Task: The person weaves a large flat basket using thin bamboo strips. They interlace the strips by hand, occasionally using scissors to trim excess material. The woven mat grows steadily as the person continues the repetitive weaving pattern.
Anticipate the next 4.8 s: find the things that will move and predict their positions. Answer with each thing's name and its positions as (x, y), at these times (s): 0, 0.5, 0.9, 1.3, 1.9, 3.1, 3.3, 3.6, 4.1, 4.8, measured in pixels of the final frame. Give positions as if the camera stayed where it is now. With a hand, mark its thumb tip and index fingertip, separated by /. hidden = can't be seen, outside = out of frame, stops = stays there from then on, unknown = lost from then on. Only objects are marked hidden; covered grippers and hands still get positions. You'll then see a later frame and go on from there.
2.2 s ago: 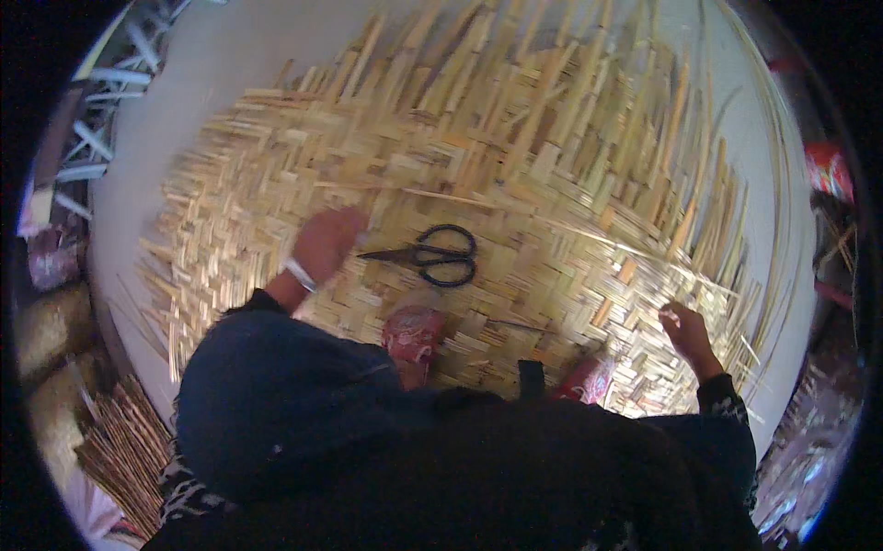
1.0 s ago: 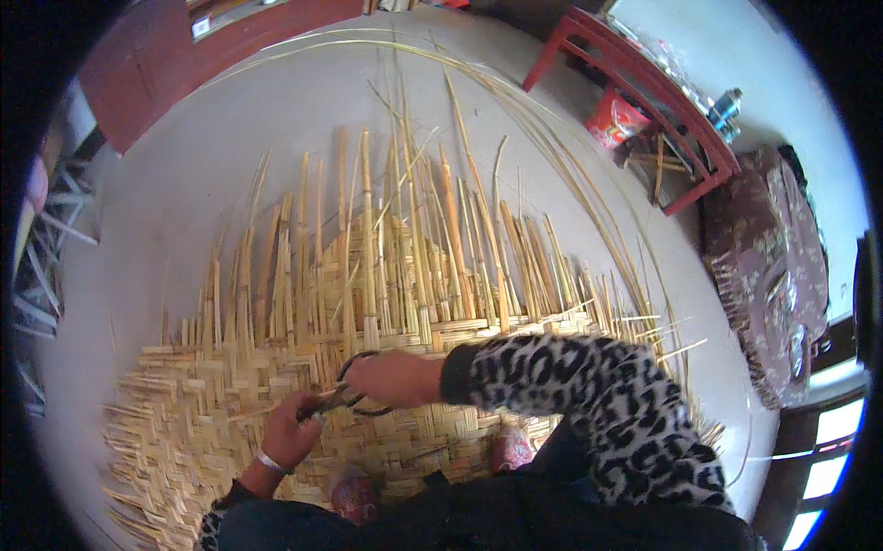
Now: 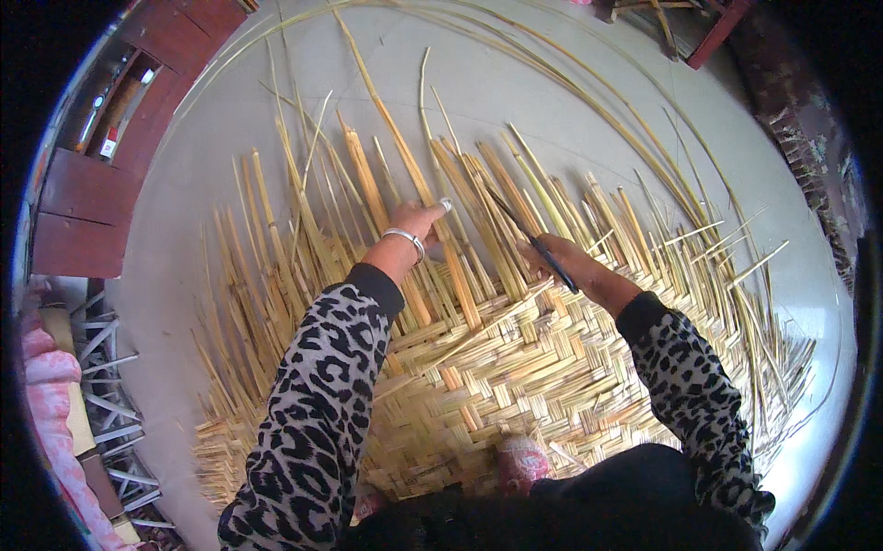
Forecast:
black scissors: (535, 244) (501, 169) (446, 108) (435, 129) (496, 414) (505, 409) stops
long wide bamboo strip: (403, 145) (360, 85) (320, 20) (269, 6) (507, 162) (354, 216) (344, 257) (348, 266) (334, 247) (360, 233)
thin pale bamboo strip: (312, 154) (312, 154) (312, 154) (312, 154) (312, 154) (312, 154) (314, 241) (304, 278) (276, 225) (283, 227)
left hand: (445, 204)/(436, 208) (352, 58)/(363, 60) (327, 47)/(340, 45) (304, 73)/(319, 73) (359, 409)/(349, 402) (295, 353)/(290, 339) (305, 358)/(308, 352) (295, 370)/(297, 371) (251, 326)/(254, 332) (270, 327)/(268, 322)
right hand: (522, 246)/(530, 262) (487, 193)/(515, 177) (432, 141)/(480, 114) (445, 150)/(482, 127) (503, 425)/(501, 409) (445, 272)/(449, 273) (439, 300)/(443, 301) (434, 303)/(440, 305) (432, 295)/(436, 301) (444, 289)/(447, 291)

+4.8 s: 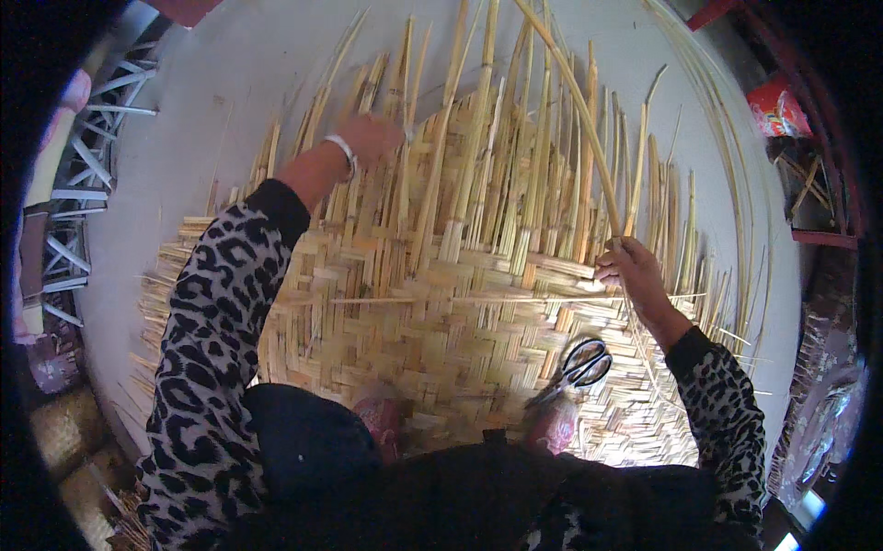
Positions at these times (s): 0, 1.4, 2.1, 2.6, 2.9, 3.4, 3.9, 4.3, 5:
long wide bamboo strip: (596, 152) (580, 193) (564, 169) (536, 153) (542, 148) (550, 159) (528, 177) (475, 168) (396, 223)
left hand: (388, 152)/(388, 146) (415, 239)/(412, 224) (435, 189)/(416, 193) (462, 148)/(471, 167) (441, 132)/(468, 163) (476, 163)/(476, 172) (493, 141)/(502, 151) (429, 118)/(437, 117) (344, 208)/(346, 212)
right hand: (614, 247)/(607, 248) (589, 236)/(577, 239) (557, 204)/(551, 195) (530, 185)/(522, 179) (534, 183)/(527, 179) (538, 188)/(531, 191) (521, 203)/(516, 198) (524, 209)/(518, 211) (532, 243)/(536, 237)

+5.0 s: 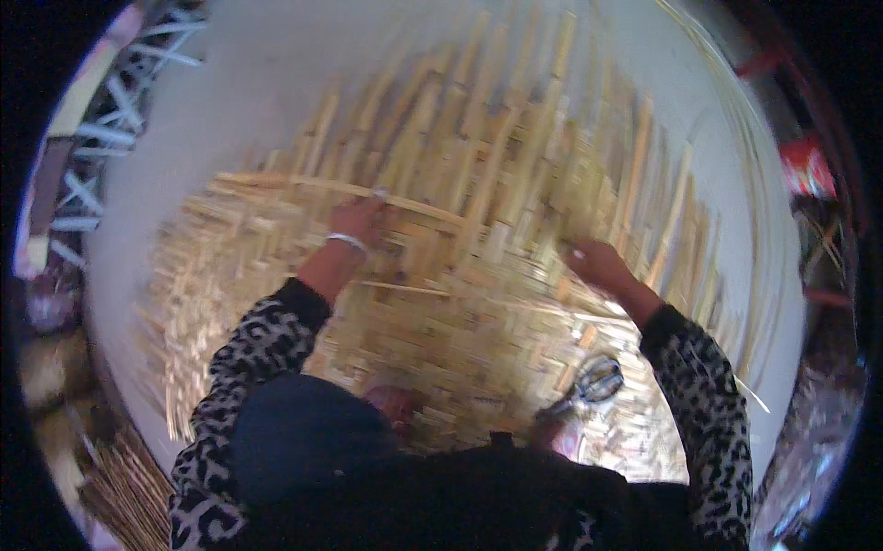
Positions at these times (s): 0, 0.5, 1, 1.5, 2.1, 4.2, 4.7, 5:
narrow bamboo strip: (510, 304) (510, 304) (510, 304) (484, 265) (474, 258) (388, 239) (387, 247) (457, 230)
left hand: (390, 191)/(391, 196) (346, 180)/(346, 186) (339, 182)/(343, 189) (447, 277)/(453, 285) (433, 248)/(435, 250) (419, 247)/(415, 244) (422, 248)/(420, 252) (389, 213)/(389, 214)
right hand: (566, 258)/(570, 252) (570, 255)/(577, 256) (550, 300)/(554, 290) (518, 294)/(523, 286) (507, 292)/(514, 282) (440, 266)/(455, 287) (441, 289)/(453, 285) (512, 266)/(524, 266)

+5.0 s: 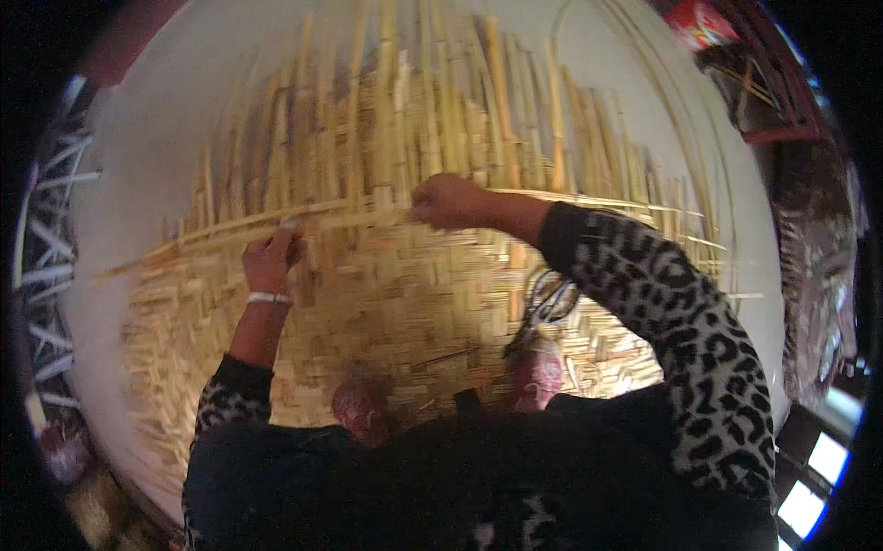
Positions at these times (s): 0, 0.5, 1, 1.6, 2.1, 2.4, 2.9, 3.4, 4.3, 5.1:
narrow bamboo strip: (366, 218) (510, 177) (468, 164) (458, 141) (453, 158) (440, 158) (446, 160) (409, 141) (333, 197) (342, 197)
left hand: (283, 228)/(287, 230) (319, 195)/(324, 183) (360, 138)/(343, 152) (394, 119)/(386, 133) (402, 117)/(408, 129) (394, 113)/(405, 118) (408, 108)/(423, 125) (345, 99)/(355, 96) (249, 219)/(248, 222) (259, 226)/(252, 220)
right hand: (409, 223)/(425, 219) (482, 147)/(483, 148) (459, 155)/(457, 151) (449, 141)/(446, 144) (440, 150)/(438, 150) (437, 162)/(434, 163) (451, 156)/(449, 155) (451, 165)/(449, 167) (458, 181)/(464, 174) (485, 181)/(493, 179)

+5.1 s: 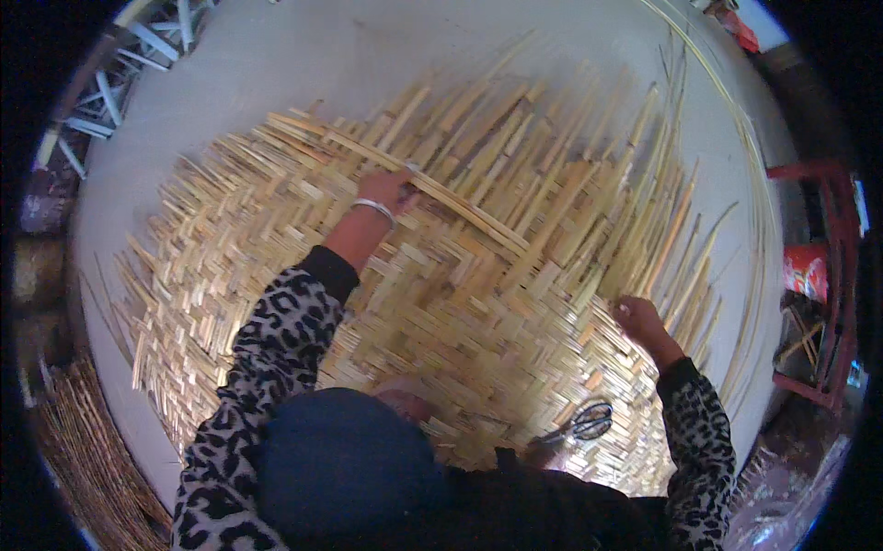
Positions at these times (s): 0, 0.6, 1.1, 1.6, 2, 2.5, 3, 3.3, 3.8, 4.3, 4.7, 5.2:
long wide bamboo strip: (494, 241) (469, 221) (518, 206) (538, 205) (541, 205) (533, 202) (488, 200) (487, 195) (473, 219) (460, 204) (427, 182) (465, 167)
narrow bamboo strip: (497, 227) (474, 214) (521, 203) (543, 203) (547, 204) (539, 200) (494, 192) (493, 193) (476, 213) (463, 198) (431, 177) (469, 165)
left hand: (410, 188)/(407, 177) (399, 158)/(402, 155) (490, 196)/(484, 187) (499, 212)/(481, 198) (498, 214)/(488, 190) (494, 213)/(491, 199) (485, 186)/(497, 178) (479, 191)/(496, 180) (452, 202)/(459, 191) (440, 192)/(458, 179) (391, 173)/(403, 157) (445, 159)/(438, 146)
right hand: (611, 308)/(614, 309) (500, 245)/(502, 226) (512, 229)/(518, 230) (522, 228)/(524, 231) (524, 228)/(523, 232) (516, 225)/(519, 228) (499, 233)/(512, 234) (498, 230)/(516, 233) (499, 243)/(507, 226) (507, 261)/(504, 248) (445, 210)/(452, 198) (459, 196)/(467, 192)

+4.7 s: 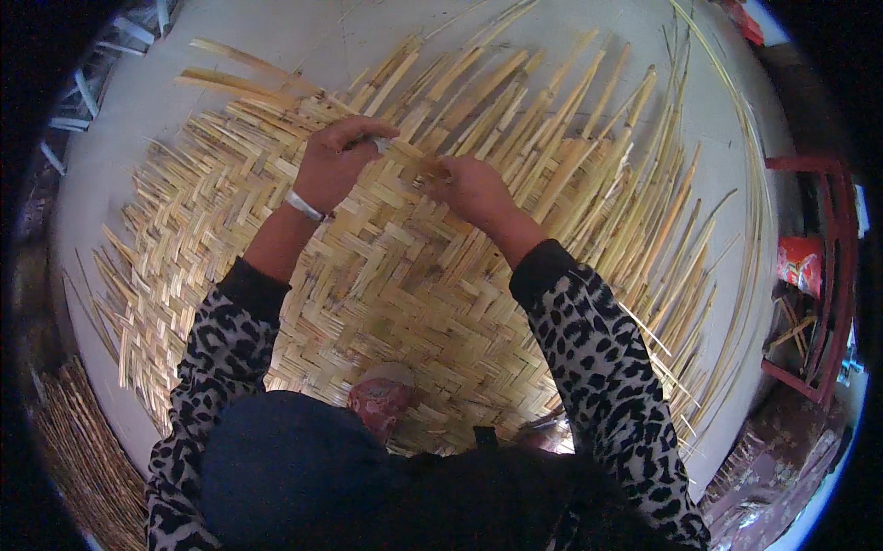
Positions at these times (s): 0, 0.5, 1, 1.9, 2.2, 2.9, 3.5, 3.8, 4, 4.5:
long wide bamboo strip: (414, 157) (455, 141) (467, 146) (471, 163) (459, 149) (407, 159) (379, 145) (355, 131) (378, 116) (408, 110)
narrow bamboo strip: (418, 152) (459, 138) (474, 143) (476, 160) (466, 146) (411, 152) (382, 138) (359, 125) (381, 113) (414, 109)
left hand: (373, 148)/(387, 130) (433, 132)/(426, 118) (444, 133)/(418, 122) (453, 147)/(444, 119) (457, 119)/(461, 119) (386, 129)/(396, 113) (340, 130)/(347, 116) (331, 130)/(341, 120) (357, 115)/(365, 111) (390, 124)/(381, 114)
right hand: (433, 187)/(440, 173) (448, 172)/(457, 167) (455, 173)/(461, 174) (457, 176)/(462, 169) (449, 174)/(454, 178) (443, 184)/(454, 176) (411, 162)/(413, 141) (373, 148)/(385, 141) (381, 142)/(391, 140) (396, 134)/(401, 137)

